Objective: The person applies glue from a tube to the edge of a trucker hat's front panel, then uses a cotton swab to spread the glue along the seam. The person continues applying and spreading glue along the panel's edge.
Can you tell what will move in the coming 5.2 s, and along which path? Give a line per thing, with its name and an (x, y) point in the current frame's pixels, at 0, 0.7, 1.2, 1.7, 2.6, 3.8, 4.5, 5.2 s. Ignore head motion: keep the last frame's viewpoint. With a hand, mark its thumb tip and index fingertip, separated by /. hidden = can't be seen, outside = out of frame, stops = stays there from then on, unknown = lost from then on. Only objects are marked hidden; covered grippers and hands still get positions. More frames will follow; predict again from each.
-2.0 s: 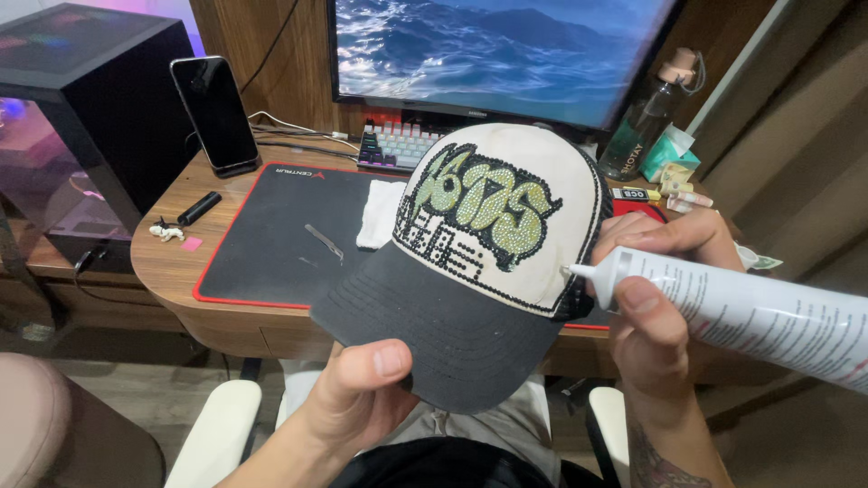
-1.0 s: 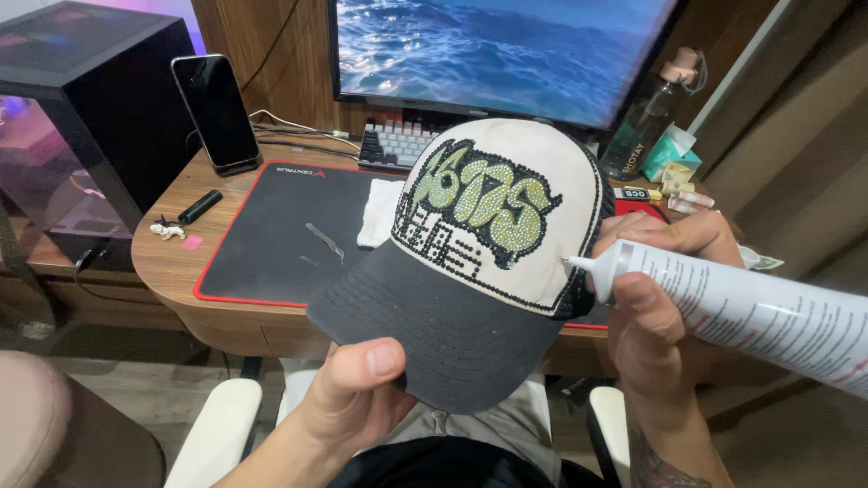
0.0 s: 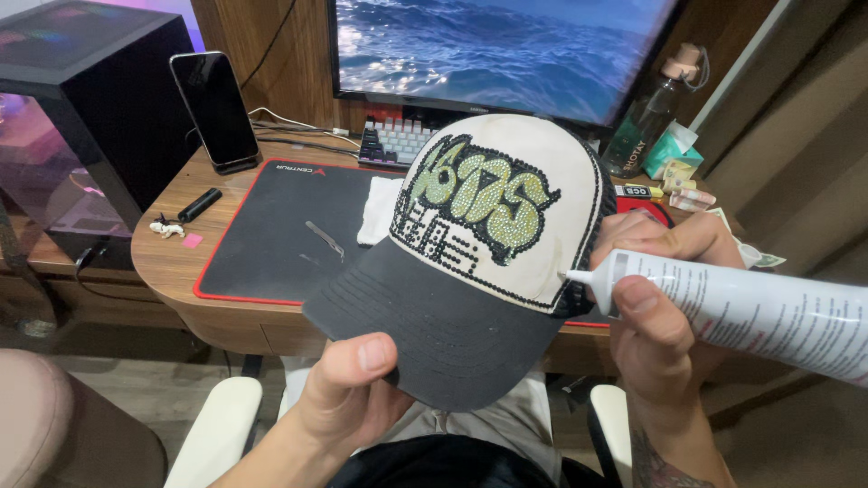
black and white trucker hat with rhinestones: (460, 259) (460, 258) (460, 259) (460, 257) (458, 256) (471, 252) (417, 209) (285, 147)
white glue tube: (746, 308) (749, 307) (748, 307) (749, 307) (751, 306) (780, 313) (737, 223) (606, 194)
left hand: (385, 351)/(424, 278) (385, 354)/(422, 278) (385, 353)/(422, 278) (382, 353)/(420, 273) (378, 346)/(420, 270) (403, 327)/(441, 262) (398, 283)/(407, 228) (285, 222)/(284, 174)
right hand: (626, 285)/(647, 265) (629, 288)/(649, 267) (631, 287)/(646, 267) (629, 292)/(649, 270) (627, 292)/(650, 273) (712, 287)/(710, 252) (672, 168)/(652, 197) (559, 200)/(596, 156)

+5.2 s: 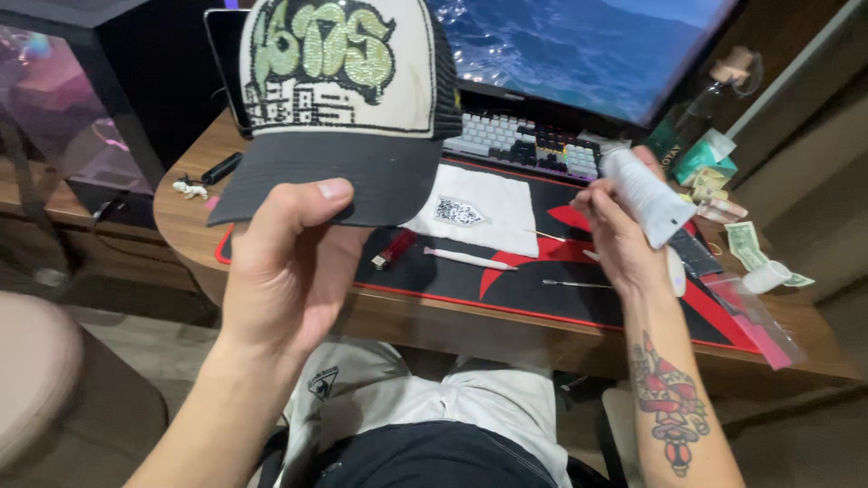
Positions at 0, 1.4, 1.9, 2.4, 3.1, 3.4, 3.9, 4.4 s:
black and white trucker hat with rhinestones: (342, 108) (437, 171) (505, 229) (496, 230) (497, 232) (496, 233) (499, 236) (502, 237)
white glue tube: (644, 194) (568, 204) hidden hidden hidden hidden hidden hidden
cotton swab: (549, 236) hidden (690, 310) (669, 302) (650, 327) (688, 344) (658, 330) (652, 330)
left hand: (334, 188)/(336, 137) (418, 268)/(392, 168) (431, 324)/(448, 223) (434, 338)/(451, 235) (435, 351)/(451, 234) (435, 355)/(457, 253) (437, 362)/(455, 243) (439, 358)/(453, 239)
right hand: (594, 195)/(637, 153) (566, 202)/(563, 198) (650, 283)/(682, 294) (648, 283)/(664, 290) (638, 338)/(655, 318) (683, 352)/(682, 322) (647, 330)/(652, 314) (644, 329)/(645, 312)

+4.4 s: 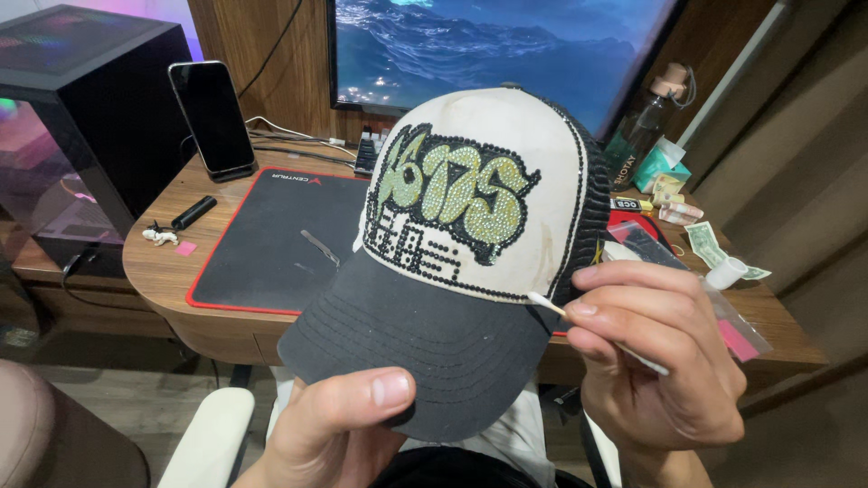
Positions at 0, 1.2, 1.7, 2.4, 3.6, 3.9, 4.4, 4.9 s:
black and white trucker hat with rhinestones: (448, 260) (452, 265) (460, 271) (466, 278) (454, 266) stops
cotton swab: (597, 333) (614, 315) (625, 305) (633, 298) (632, 312) stops
left hand: (393, 378)/(406, 266) (401, 386)/(420, 279) (415, 399)/(434, 292) (429, 405)/(442, 295) (402, 384)/(429, 282) (403, 379)/(431, 273) (402, 379)/(423, 274) (402, 377)/(425, 281)
right hand: (583, 334)/(586, 318) (597, 316)/(603, 302) (611, 303)/(618, 290) (620, 297)/(625, 283) (618, 303)/(623, 299) (616, 306)/(619, 304) (618, 312)/(621, 307) (612, 309)/(617, 305)

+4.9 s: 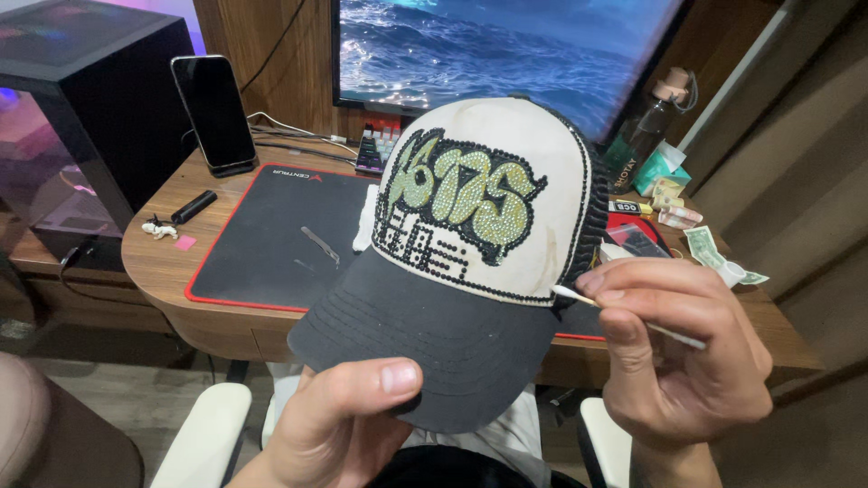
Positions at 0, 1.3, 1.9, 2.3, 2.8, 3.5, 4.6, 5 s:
black and white trucker hat with rhinestones: (453, 263) (464, 275) (466, 277) (461, 273) (464, 275) (467, 281) (460, 274) (461, 273)
cotton swab: (628, 316) (658, 308) (648, 303) (650, 318) (655, 319) (649, 306) (626, 334) (618, 336)
left hand: (404, 374)/(427, 278) (421, 387)/(450, 290) (428, 408)/(441, 289) (414, 394)/(437, 286) (418, 387)/(441, 278) (430, 409)/(447, 282) (413, 384)/(444, 274) (411, 379)/(435, 278)
right hand: (614, 310)/(619, 306) (653, 309)/(653, 298) (639, 299)/(644, 291) (645, 315)/(643, 305) (644, 320)/(653, 307) (641, 300)/(648, 298) (615, 334)/(617, 317) (601, 334)/(604, 317)

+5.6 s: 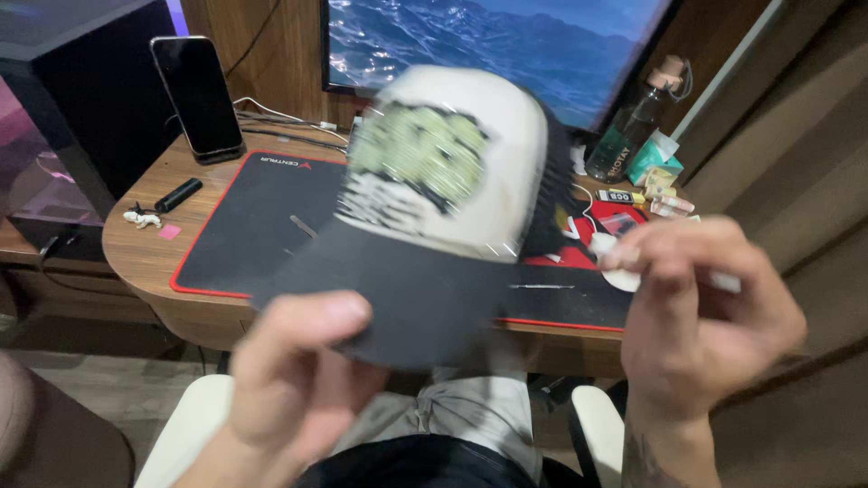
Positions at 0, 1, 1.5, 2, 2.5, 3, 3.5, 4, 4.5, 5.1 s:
black and white trucker hat with rhinestones: (423, 217) (252, 118) (258, 127) (298, 145) (294, 146) (297, 144) (297, 143) (296, 146) stops
cotton swab: (671, 266) hidden hidden (488, 240) stops
white rhinestone picker pen: hidden (435, 269) (502, 189) (446, 183) (444, 186) (449, 186) (461, 189) (460, 197) (460, 191) (462, 185)
left hand: (349, 311)/(385, 234) (120, 186)/(182, 116) (199, 205)/(217, 129) (269, 210)/(282, 154) (265, 211)/(279, 151) (265, 210)/(284, 148) (276, 206)/(296, 163) (275, 203)/(295, 156) stops
right hand: (670, 269)/(662, 263) (464, 276)/(462, 265) (474, 216)/(474, 216) (414, 199)/(416, 204) (417, 206)/(414, 208) (416, 202)/(415, 207) (424, 204)/(420, 207) (428, 208)/(421, 210) (429, 201)/(425, 214) (432, 187)/(423, 205)

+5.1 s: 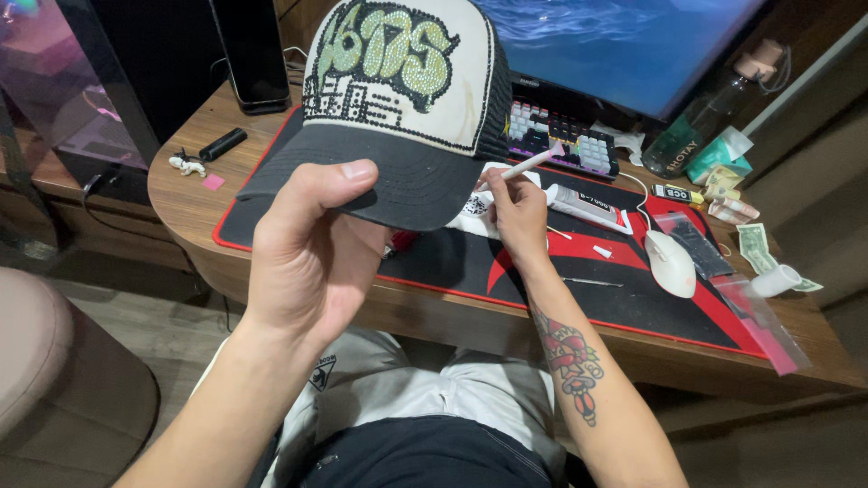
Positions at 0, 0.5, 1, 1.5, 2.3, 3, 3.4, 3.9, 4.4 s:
black and white trucker hat with rhinestones: (384, 111) (385, 113) (387, 114) (388, 114) (389, 115) (391, 115) (390, 115) (489, 182) (537, 241)
white rhinestone picker pen: (522, 165) (522, 170) (511, 168) (512, 167) (506, 173) (512, 178) (542, 173) (817, 231) (823, 408)
left hand: (360, 173)/(379, 113) (358, 171)/(379, 117) (363, 172)/(383, 117) (366, 174)/(387, 123) (364, 171)/(392, 133) (366, 172)/(392, 131) (368, 173)/(391, 134) (449, 245)/(474, 200) (465, 332)/(509, 230)
right hand: (490, 165)/(476, 183) (482, 177)/(479, 182) (479, 186)/(474, 187) (480, 184)/(475, 193) (474, 185)/(473, 187) (477, 190)/(472, 193) (501, 180)/(491, 176) (705, 213)/(698, 205) (684, 329)/(682, 310)

